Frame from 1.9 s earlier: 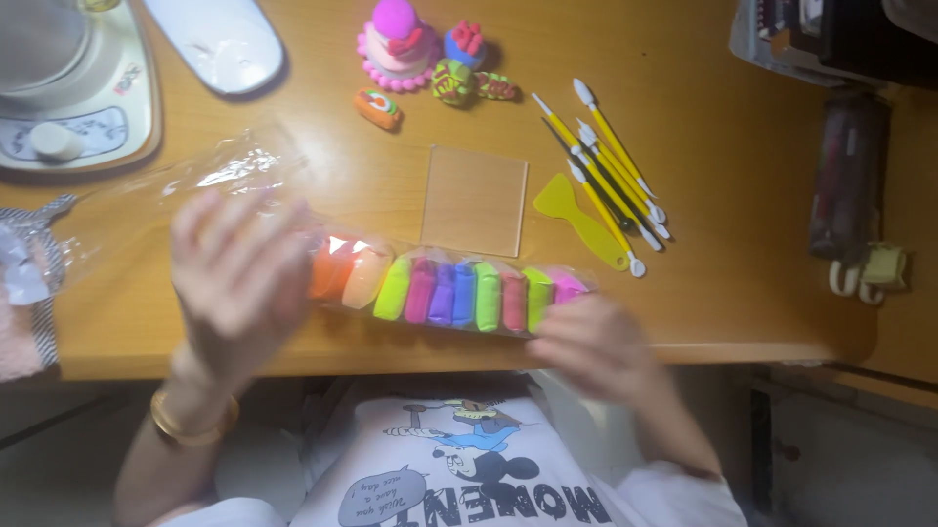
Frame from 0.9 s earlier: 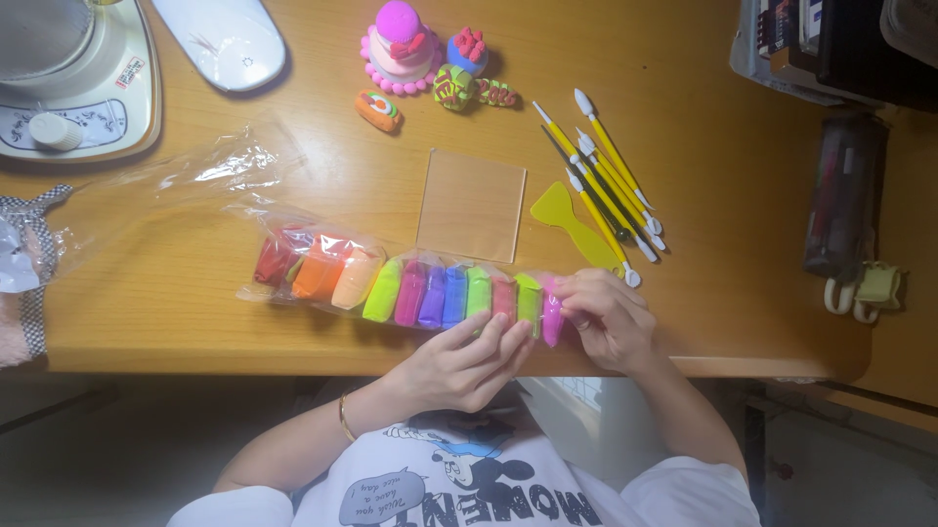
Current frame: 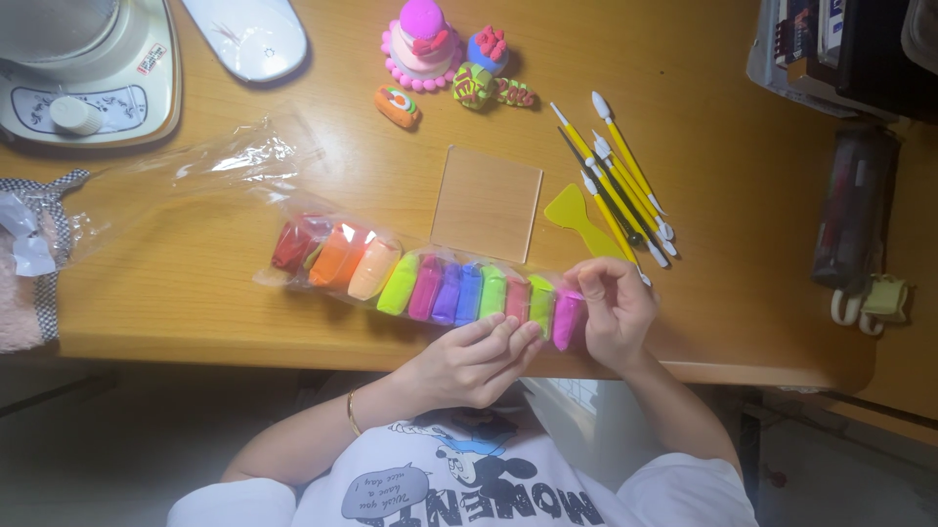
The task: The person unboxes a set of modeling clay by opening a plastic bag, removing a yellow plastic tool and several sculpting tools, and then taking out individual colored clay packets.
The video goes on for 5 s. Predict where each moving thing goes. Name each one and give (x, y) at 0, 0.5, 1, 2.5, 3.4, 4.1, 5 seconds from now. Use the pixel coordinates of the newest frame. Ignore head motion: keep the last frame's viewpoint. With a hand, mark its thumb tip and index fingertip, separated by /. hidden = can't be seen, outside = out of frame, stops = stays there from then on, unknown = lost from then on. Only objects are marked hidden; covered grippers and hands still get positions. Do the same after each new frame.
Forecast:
clear plastic clay wrapper: (431, 285) (432, 283) (423, 284) (432, 274) (445, 276) stops
red clay packet: (298, 243) (299, 241) (291, 249) (314, 224) (323, 224) (331, 215) (332, 216)
orange clay packet: (337, 256) (340, 254) (332, 261) (353, 242) (361, 243) (370, 236) (371, 237)
peach clay packet: (374, 269) (376, 267) (369, 272) (387, 255) (394, 259) (401, 252) (402, 254)
neon yellow clay packet: (399, 283) (401, 280) (395, 285) (410, 274) (416, 276) (424, 270) (428, 262)
magenta clay packet: (425, 288) (427, 286) (423, 288) (438, 273) (443, 278) (450, 272) (450, 276)
purple clay packet: (447, 293) (449, 291) (445, 291) (462, 276) (466, 281) (472, 286) (465, 302)
blue clay packet: (469, 294) (471, 292) (467, 286) (481, 279) (484, 287) (492, 293) (481, 312)
light green clay packet: (492, 294) (495, 291) (491, 285) (496, 313) (504, 304) (509, 305) (504, 323)
coral pink clay packet: (517, 300) (519, 298) (513, 302) hidden (527, 320) (531, 320) (528, 332)
lime green clay packet: (541, 305) (544, 304) hidden hidden (550, 332) (555, 332) (553, 339)
bright pink clay packet: (566, 316) (569, 314) hidden hidden (574, 344) (578, 339) (573, 347)
left hand: (527, 357)/(538, 345) (523, 363)/(539, 346) (497, 348)/(510, 334) (489, 327)/(486, 314) (490, 328)/(486, 319) (489, 323)/(491, 317) (465, 305)/(458, 302)
right hand: (589, 268)/(582, 275) (624, 299)/(601, 266) (507, 318)/(510, 296) (490, 312)/(486, 284) (511, 239)/(513, 239) (509, 274)/(468, 275) (447, 259)/(454, 255)

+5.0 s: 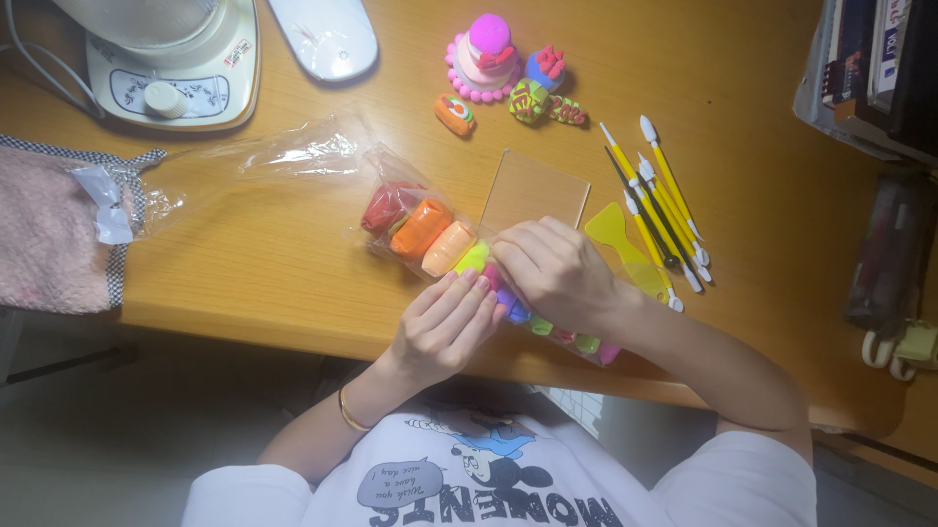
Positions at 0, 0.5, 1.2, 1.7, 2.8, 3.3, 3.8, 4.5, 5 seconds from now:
clear plastic clay wrapper: (487, 268) (502, 270) (494, 276) (488, 280) (497, 272) (499, 267) (506, 270) stops
red clay packet: (387, 206) (390, 214) (381, 216) (382, 222) (388, 219) (386, 227) (388, 221) (406, 214) (404, 202)
peach clay packet: (448, 249) (455, 251) (447, 251) (447, 253) (453, 248) (451, 253) (455, 257) (465, 252) (465, 259)
neon yellow clay packet: (472, 259) (477, 263) (474, 269) (473, 274) (477, 266) (478, 265) (478, 273) (485, 273) (484, 281)
magenta clay packet: (492, 274) (499, 273) (490, 286) (487, 294) (496, 282) (498, 278) (499, 282) (507, 282) (507, 288)
purple clay packet: (504, 300) (517, 287) (509, 295) (509, 302) (515, 288) (517, 286) (517, 288) (524, 292) (526, 295)
blue clay packet: (519, 312) (534, 294) (529, 303) (528, 309) (534, 293) (536, 289) (536, 291) (542, 298) (544, 301)
light green clay packet: (541, 324) (555, 304) (553, 310) (552, 314) (556, 299) (558, 292) (559, 296) (563, 307) (564, 308)
coral pink clay packet: (564, 335) (576, 311) (575, 315) (575, 319) (579, 307) (582, 299) (581, 303) (583, 314) (585, 314)
lime green clay packet: (588, 344) (600, 317) (599, 320) (599, 326) (601, 313) (605, 302) (604, 308) (606, 320) (607, 319)
bright pink clay packet: (608, 353) (625, 326) (621, 327) (620, 332) (622, 323) (627, 309) (627, 313) (629, 328) (630, 325)
left hand: (503, 303)/(496, 300) (506, 310)/(498, 309) (497, 305)/(490, 297) (474, 286)/(467, 285) (480, 289)/(473, 285) (482, 299)/(473, 296) (469, 309)/(462, 308) (474, 311)/(469, 308) (370, 244)/(338, 203)
right hand: (492, 257)/(498, 254) (509, 198)/(517, 203) (458, 251)/(462, 233) (456, 232)/(469, 239) (456, 202)/(466, 210) (478, 146)/(482, 155) (509, 142)/(516, 106) (549, 227)/(518, 236) (492, 188)/(464, 174)

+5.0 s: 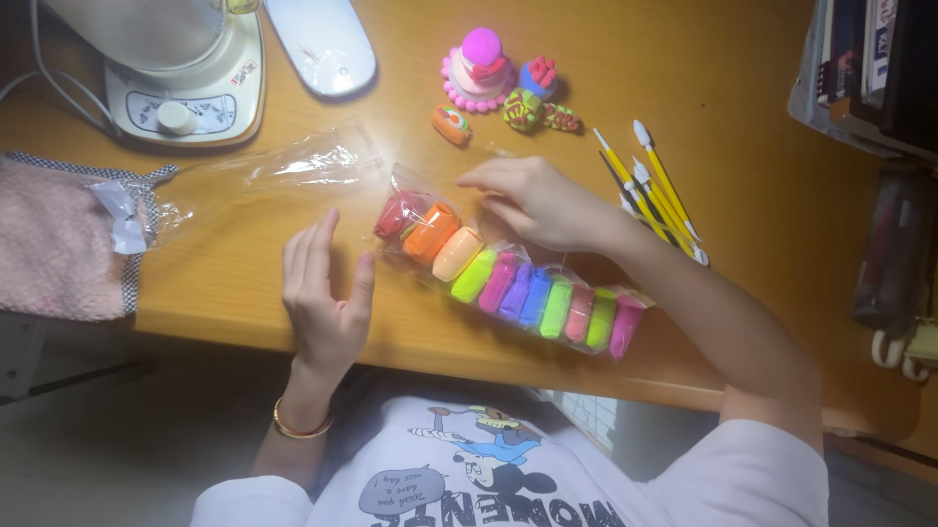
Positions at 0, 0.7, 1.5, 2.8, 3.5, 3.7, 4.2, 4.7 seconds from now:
red clay packet: (399, 214) (398, 225) (404, 236) (729, 148) (721, 140) stops
orange clay packet: (431, 233) (425, 246) (432, 252) (714, 188) (709, 199) stops
left hand: (367, 255)/(336, 216) (396, 269)/(377, 241) (398, 265)/(377, 258) (377, 283)/(361, 282) (403, 302)/(392, 291) (490, 343)/(495, 314) (495, 315)/(490, 274) (483, 356)/(460, 309)
right hand: (485, 198)/(458, 186) (440, 251)/(416, 194) (432, 280)/(388, 207) (709, 182)/(743, 142) (774, 150)/(783, 134) (586, 254)/(558, 238) (552, 291)/(461, 251) (609, 161)/(587, 122)

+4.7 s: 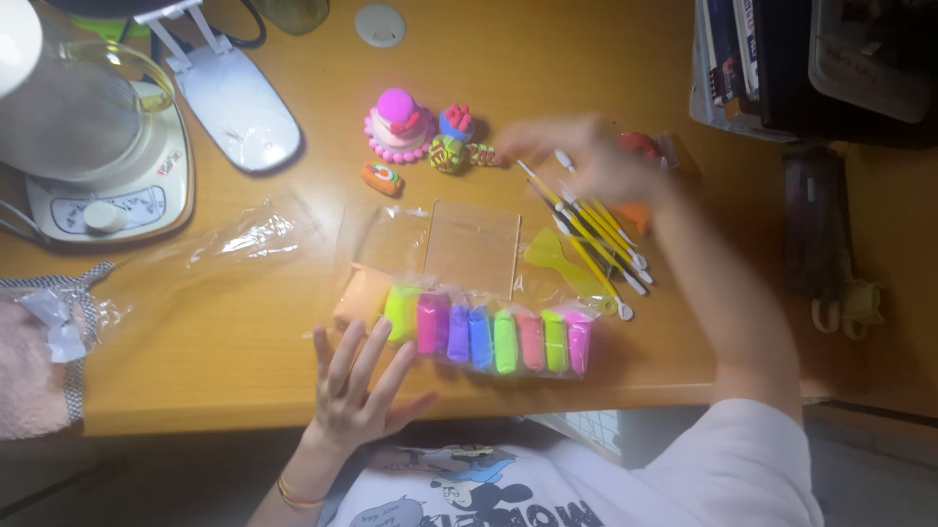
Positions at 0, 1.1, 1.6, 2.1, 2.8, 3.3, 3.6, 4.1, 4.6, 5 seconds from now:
left hand: (443, 390)/(410, 349) (376, 390)/(367, 369) (368, 376)/(366, 363) (362, 374)/(364, 364) (356, 365)/(365, 361) (354, 371)/(364, 364) (424, 380)/(405, 370) (463, 367)/(441, 324) (455, 358)/(438, 330) (451, 355)/(440, 331)
right hand: (525, 188)/(498, 157) (629, 7)/outside (610, 14)/outside (602, 5)/outside outside (630, 14)/outside (561, 132)/(559, 133) (492, 287)/(468, 282) (481, 303)/(452, 293) (480, 312)/(455, 300)

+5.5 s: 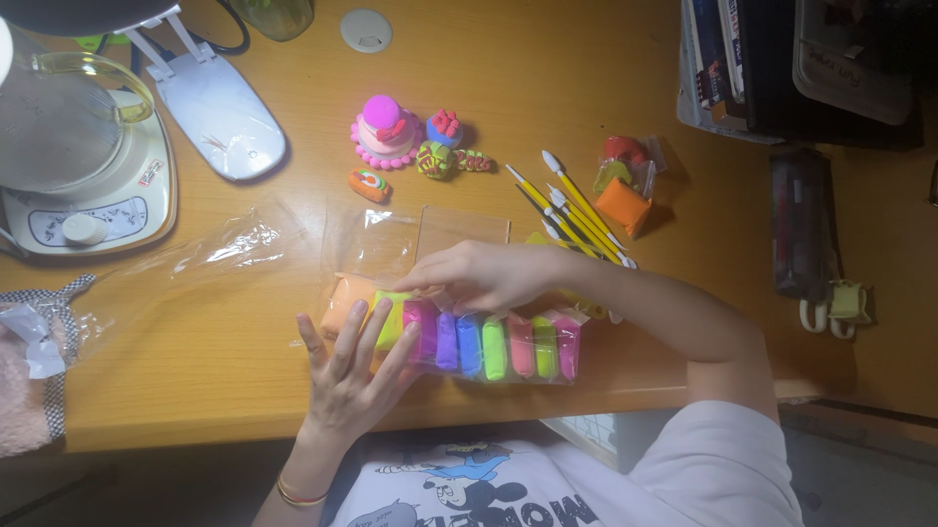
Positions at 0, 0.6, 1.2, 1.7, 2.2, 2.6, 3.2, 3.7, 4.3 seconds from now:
clear plastic clay wrapper: (443, 321) (441, 324) (443, 329) (445, 313) (445, 310) (440, 318) (438, 325) (448, 295) (448, 295)
peach clay packet: (347, 303) (347, 303) (347, 303) (347, 303) (347, 303) (347, 303) (369, 301) (692, 198) (664, 221)
neon yellow clay packet: (388, 318) (388, 318) (388, 318) (388, 318) (388, 318) (388, 318) (403, 326) (689, 223) hidden
magenta clay packet: (421, 331) (417, 338) (423, 344) (552, 157) (581, 123) stops
purple clay packet: (446, 341) (439, 341) (445, 348) (514, 169) (558, 134) stops
left hand: (424, 350)/(416, 328) (425, 348)/(410, 330) (432, 353)/(409, 331) (439, 387)/(403, 336) (443, 382)/(404, 332) (437, 374)/(414, 333) (434, 378)/(412, 338) (454, 373)/(411, 340) (452, 371)/(441, 330)
right hand: (443, 312)/(389, 294) (455, 362)/(389, 337) (462, 344)/(417, 345) (526, 190)/(514, 142) (579, 100)/(582, 72) (449, 321)/(380, 307) (413, 321)/(363, 315) (681, 243)/(673, 195) (579, 285)/(546, 259)

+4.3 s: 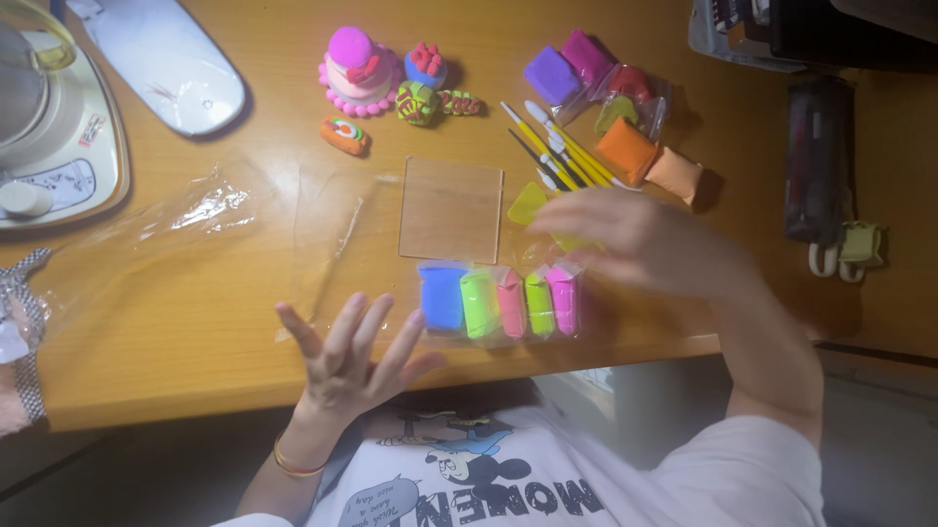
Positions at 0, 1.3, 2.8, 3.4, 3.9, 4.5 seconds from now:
clear plastic clay wrapper: (425, 274) (397, 281) (407, 294) (411, 299) (409, 304) (427, 300)
blue clay packet: (443, 297) (415, 290) (400, 279) (408, 297) (425, 290) (698, 78)
light green clay packet: (479, 305) (451, 306) (429, 313) (434, 317) (438, 320) (691, 108)
coral pink clay packet: (510, 305) (510, 305) (460, 333) (460, 335) (467, 339) (683, 135)
lime green clay packet: (538, 305) (538, 305) (487, 335) (485, 342) (490, 343) (666, 160)
left hand: (438, 348)/(424, 309) (410, 329)/(439, 329) (402, 327)/(427, 335) (404, 327)/(433, 336) (414, 333)/(430, 341) (428, 341)/(414, 353)
right hand: (572, 256)/(534, 230) (551, 277)/(449, 326) (519, 311)/(420, 331) (509, 324)/(423, 330) (509, 325)/(424, 355) (667, 188)/(676, 119)

